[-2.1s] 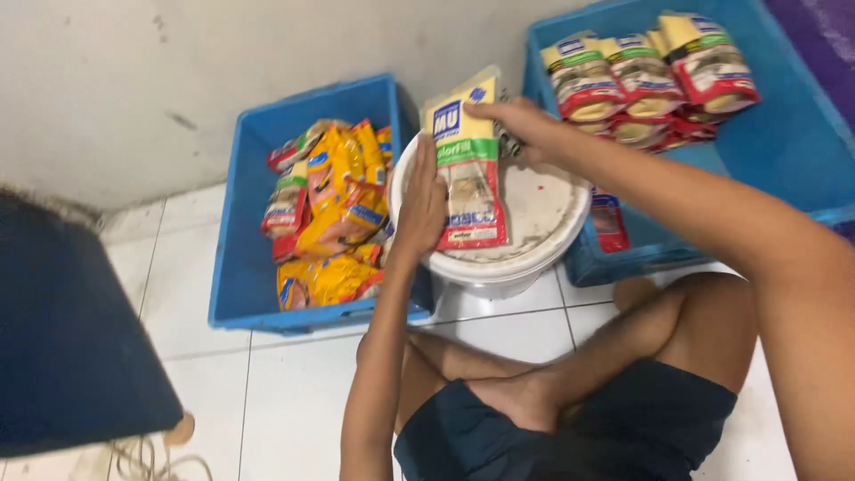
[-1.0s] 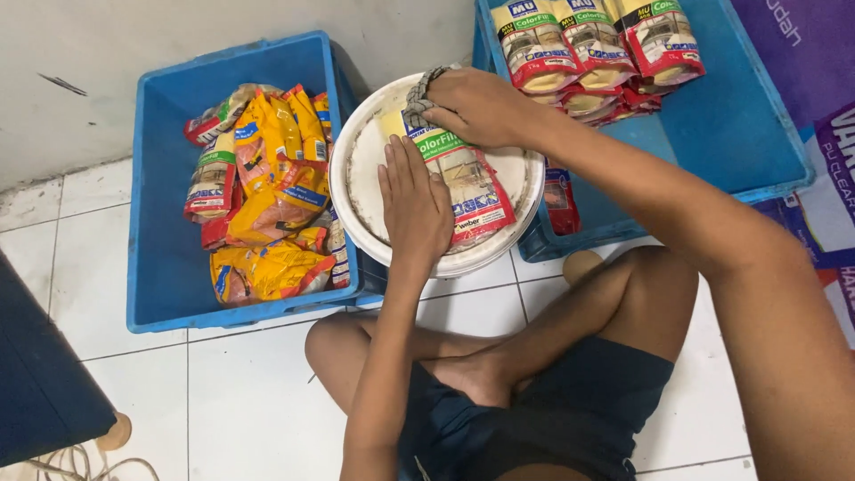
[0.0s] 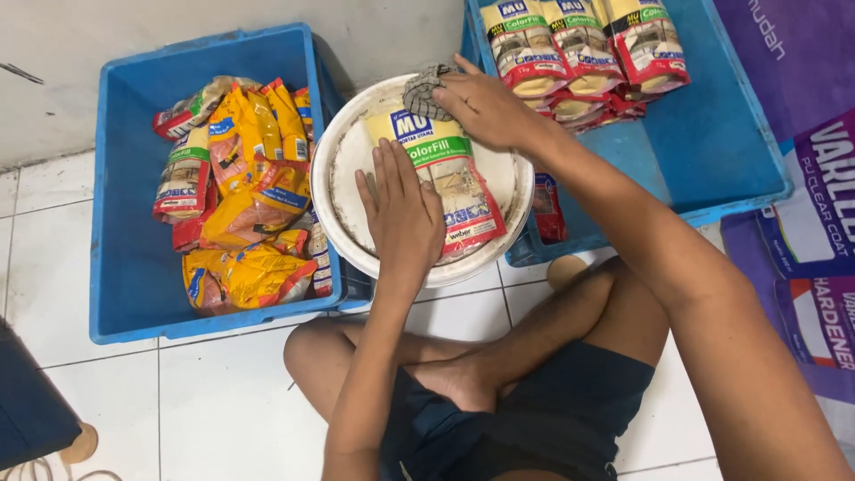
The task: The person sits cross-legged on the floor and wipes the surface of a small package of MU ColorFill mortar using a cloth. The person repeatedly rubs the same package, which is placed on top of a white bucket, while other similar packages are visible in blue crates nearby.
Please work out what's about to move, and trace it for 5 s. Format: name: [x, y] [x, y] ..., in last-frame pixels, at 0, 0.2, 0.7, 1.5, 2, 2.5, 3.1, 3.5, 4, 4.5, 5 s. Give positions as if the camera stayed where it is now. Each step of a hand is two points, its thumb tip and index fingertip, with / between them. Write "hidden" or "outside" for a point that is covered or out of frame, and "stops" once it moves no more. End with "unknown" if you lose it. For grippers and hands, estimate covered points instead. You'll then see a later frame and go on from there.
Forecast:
gray checkered cloth: [427, 92] [438, 104] [455, 193] [458, 206] [448, 106] [444, 92] [462, 174] [475, 203] [457, 201] [441, 114] [436, 101]
right hand: [434, 89]/[454, 119] [444, 103]/[468, 130] [465, 207]/[470, 210] [468, 222]/[476, 216] [449, 129]/[436, 116] [446, 112]/[462, 125] [473, 183]/[491, 189] [479, 218]/[496, 223] [474, 216]/[477, 215] [444, 125]/[460, 142] [439, 104]/[458, 125]

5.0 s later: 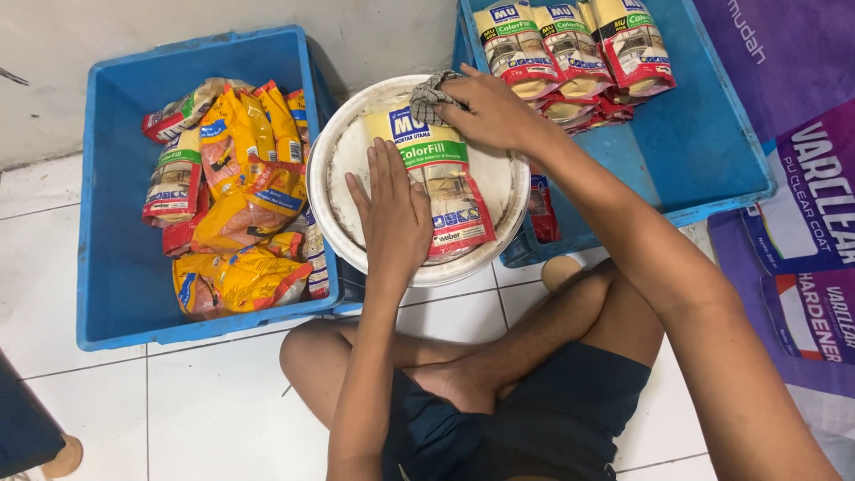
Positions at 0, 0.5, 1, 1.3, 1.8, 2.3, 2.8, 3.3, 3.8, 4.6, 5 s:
gray checkered cloth: [433, 99] [418, 100] [362, 128] [359, 159] [379, 237] [353, 161] [363, 221] [358, 162] [363, 181] [372, 117] [380, 218]
left hand: [414, 186]/[389, 143] [462, 214]/[462, 181] [463, 218]/[466, 189] [485, 260]/[478, 226] [491, 280]/[498, 247] [482, 287]/[492, 243] [481, 287]/[491, 241] [487, 286]/[498, 247] [485, 287]/[497, 247] [491, 296]/[491, 240] [490, 293]/[491, 237]
right hand: [436, 102]/[454, 123] [420, 112]/[443, 123] [375, 139]/[391, 136] [367, 176]/[368, 163] [382, 251]/[397, 235] [349, 162]/[380, 154] [354, 227]/[391, 215] [362, 168]/[375, 150] [363, 193]/[378, 174] [375, 126]/[390, 114] [368, 237]/[389, 222]

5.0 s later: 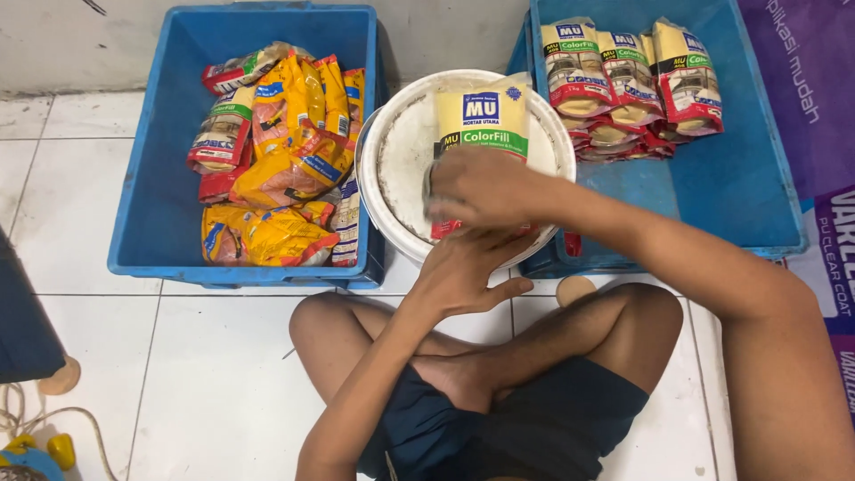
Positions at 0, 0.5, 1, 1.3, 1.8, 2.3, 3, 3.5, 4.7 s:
gray checkered cloth: [436, 194] [447, 100] [464, 143] [465, 163] [464, 238] [465, 247] [466, 264] [506, 223] [526, 126]
left hand: [530, 283]/[539, 232] [534, 283]/[538, 233] [534, 286]/[543, 236] [393, 211]/[448, 198] [501, 108]/[486, 134] [511, 96]/[470, 164] [482, 131]/[491, 139] [479, 137]/[494, 133] [464, 142]/[494, 132]
right hand: [424, 209]/[440, 201] [438, 113]/[458, 117] [466, 161]/[472, 161] [459, 197]/[474, 177] [425, 256]/[438, 236] [410, 200]/[413, 164] [476, 276]/[477, 277] [504, 251]/[501, 241] [529, 148]/[525, 151]

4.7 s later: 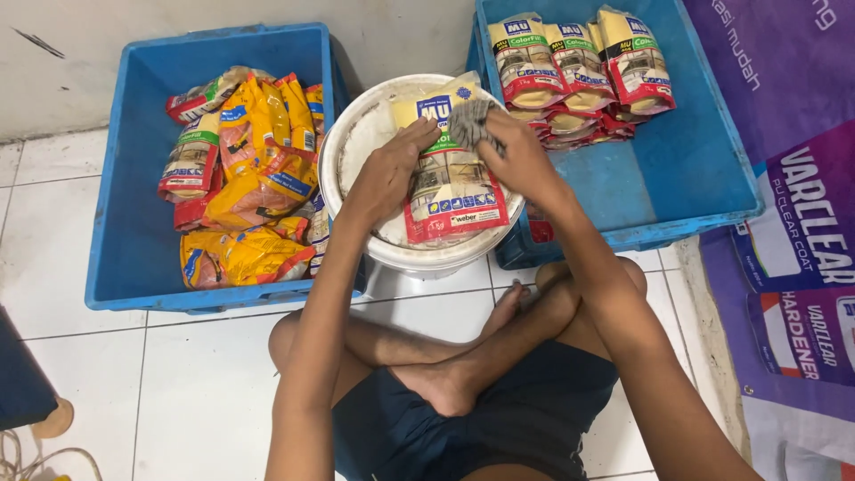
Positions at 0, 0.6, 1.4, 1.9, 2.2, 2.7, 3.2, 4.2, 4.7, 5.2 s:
gray checkered cloth: [472, 123] [471, 182] [460, 119] [454, 186] [453, 183] [451, 136] [443, 172] [436, 168] [432, 174] [433, 176]
left hand: [410, 144]/[441, 132] [407, 142]/[444, 130] [420, 152]/[436, 128] [420, 152]/[438, 127] [421, 154]/[440, 131] [425, 158]/[433, 128] [447, 180]/[459, 121] [502, 249]/[472, 169] unknown
right hand: [478, 143]/[475, 147] [480, 200]/[471, 196] [471, 141]/[461, 146] [468, 208]/[452, 194] [461, 201]/[446, 186] [461, 157]/[461, 158] [451, 175]/[439, 171] [443, 188]/[439, 191] [449, 192]/[426, 181] [449, 194]/[427, 182]

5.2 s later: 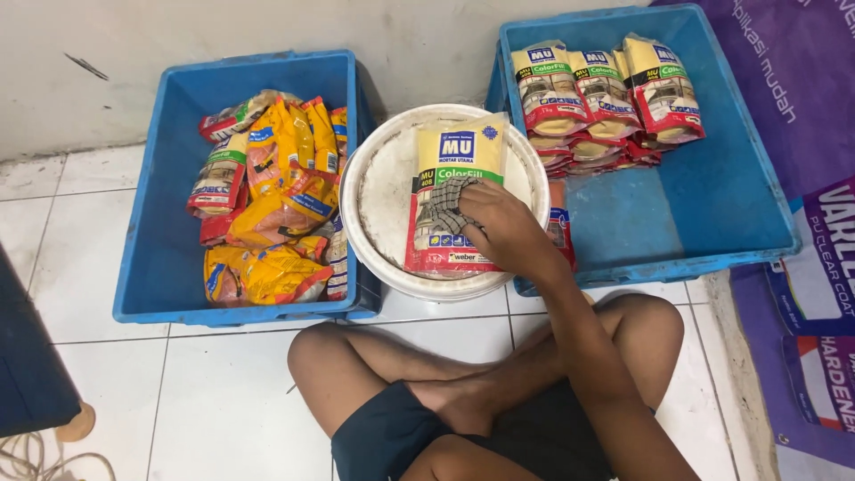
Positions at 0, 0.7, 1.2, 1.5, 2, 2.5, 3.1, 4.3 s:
gray checkered cloth: [452, 204] [461, 140] [461, 142] [462, 143] [430, 134] [410, 148] [408, 168] [498, 216]
left hand: outside [432, 215]/[437, 186] [438, 213]/[437, 188] [417, 207]/[439, 187] [423, 208]/[442, 190] [426, 209]/[445, 191] [426, 208]/[447, 192] [420, 206]/[437, 195]
right hand: [467, 223]/[445, 210] [474, 163]/[473, 159] [473, 163]/[476, 163] [473, 167]/[473, 166] [441, 141]/[448, 143] [416, 157]/[417, 141] [408, 179]/[418, 165] [491, 241]/[501, 247]

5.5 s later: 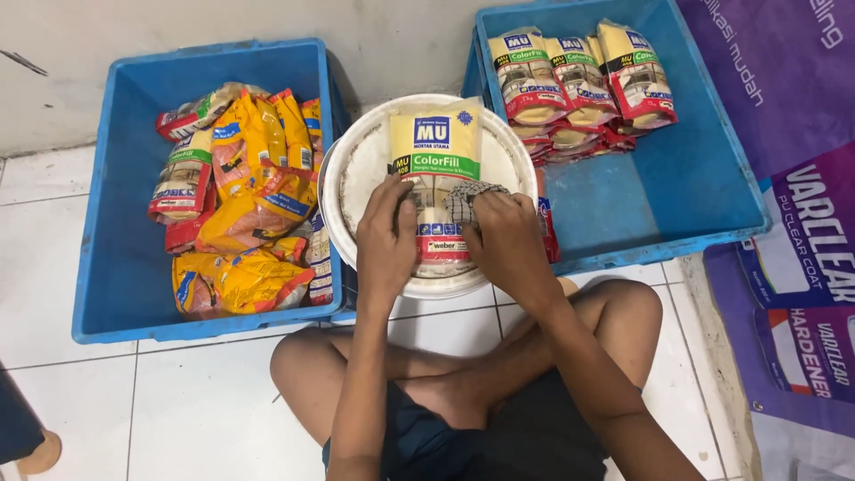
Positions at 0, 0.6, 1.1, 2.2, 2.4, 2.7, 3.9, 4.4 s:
gray checkered cloth: [473, 204] [463, 178] [474, 215] [475, 200] [463, 156] [466, 174] [474, 178] [475, 177]
left hand: [403, 199]/[413, 183] [409, 202]/[424, 186] [425, 203]/[421, 177] [426, 199]/[430, 160] [425, 198]/[429, 159] [424, 197]/[427, 158] [421, 173]/[419, 134] [415, 164]/[399, 127]
right hand: [466, 222]/[474, 227] [468, 199]/[462, 192] [478, 239]/[479, 242] [477, 222]/[471, 218] [463, 183]/[456, 178] [471, 195]/[462, 190] stops

